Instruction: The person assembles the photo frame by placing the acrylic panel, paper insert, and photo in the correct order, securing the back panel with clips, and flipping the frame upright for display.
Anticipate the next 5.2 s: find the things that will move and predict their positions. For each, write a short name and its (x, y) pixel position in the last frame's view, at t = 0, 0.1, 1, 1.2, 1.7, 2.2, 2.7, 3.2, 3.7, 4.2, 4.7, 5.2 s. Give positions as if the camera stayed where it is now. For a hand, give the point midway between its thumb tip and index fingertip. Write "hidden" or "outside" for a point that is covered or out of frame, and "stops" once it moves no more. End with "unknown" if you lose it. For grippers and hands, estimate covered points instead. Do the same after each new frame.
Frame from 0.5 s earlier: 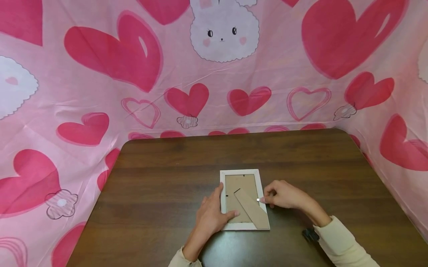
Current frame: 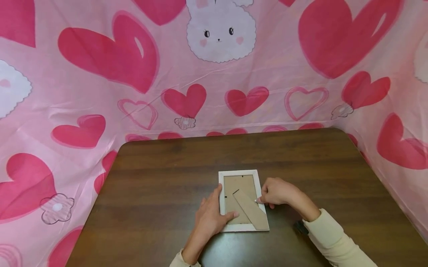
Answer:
yellow-handled screwdriver: (258, 200) (258, 200) (258, 200) (257, 200) (294, 186) (258, 200) (296, 189) (256, 199) (290, 199) (279, 207) (282, 209) (282, 209)
right hand: (264, 205) (263, 206) (264, 206) (263, 206) (263, 204) (265, 206) (262, 204) (262, 206) (254, 213) (245, 227) (247, 227) (249, 226)

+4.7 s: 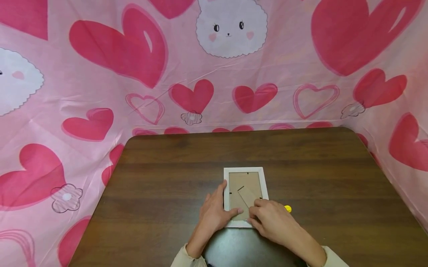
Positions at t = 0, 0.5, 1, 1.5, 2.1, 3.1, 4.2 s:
yellow-handled screwdriver: (288, 208) (288, 208) (288, 204) (287, 203) (250, 216) (284, 198) (283, 195)
right hand: (252, 225) (253, 223) (255, 222) (254, 221) (255, 215) stops

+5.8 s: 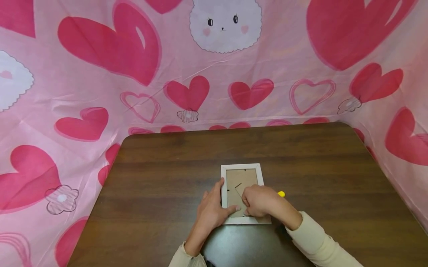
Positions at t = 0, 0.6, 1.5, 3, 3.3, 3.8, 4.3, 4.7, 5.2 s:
wooden photo frame: (241, 193) (241, 193) (241, 193) (245, 193) (246, 192) (250, 188) (234, 186) (236, 181) (245, 182)
yellow-handled screwdriver: (281, 194) (249, 205) (310, 184) (311, 180) stops
left hand: (230, 194) (231, 194) (231, 195) (228, 191) (232, 190) (246, 190) (240, 194) (225, 186) (228, 187)
right hand: (250, 216) (256, 208) (304, 175) (263, 185) (261, 183) (253, 172) (242, 172) (254, 183) (261, 185)

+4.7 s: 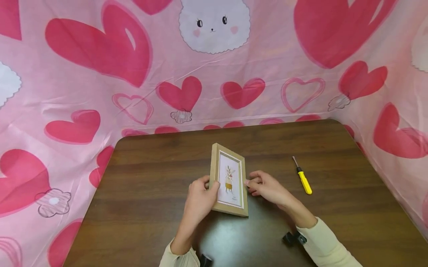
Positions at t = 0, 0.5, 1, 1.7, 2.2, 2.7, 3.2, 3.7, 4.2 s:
wooden photo frame: (229, 180) (239, 180) (238, 183) stops
left hand: (219, 185) (222, 186) (219, 185) (220, 185) (220, 185) (213, 183) (183, 147) (163, 127) (178, 137)
right hand: (247, 181) (254, 183) (254, 186) (254, 186) (254, 187) (261, 176) (308, 128) (322, 107) (302, 117)

